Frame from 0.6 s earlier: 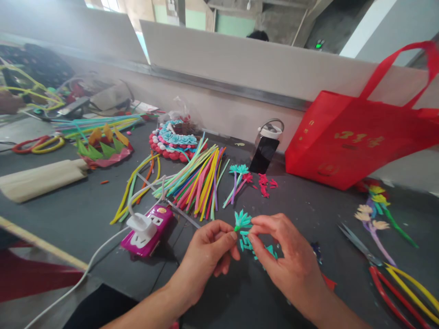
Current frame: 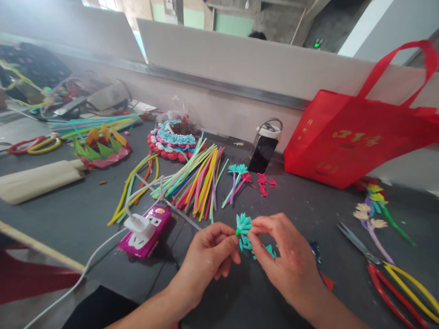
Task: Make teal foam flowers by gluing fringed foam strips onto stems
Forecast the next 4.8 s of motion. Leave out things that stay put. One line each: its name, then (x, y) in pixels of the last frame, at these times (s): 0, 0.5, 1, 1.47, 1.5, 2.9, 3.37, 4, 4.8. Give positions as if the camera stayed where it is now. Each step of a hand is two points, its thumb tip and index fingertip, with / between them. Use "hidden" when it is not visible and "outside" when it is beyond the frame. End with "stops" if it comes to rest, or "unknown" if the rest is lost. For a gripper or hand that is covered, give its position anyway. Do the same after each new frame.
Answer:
right hand: (254, 231)/(252, 227) (256, 231)/(253, 230) (256, 232)/(253, 232) (257, 235)/(251, 237) (257, 234)/(251, 236) (272, 239)/(270, 242) (259, 238)/(255, 232) (252, 233)/(248, 237) (253, 231)/(251, 241)

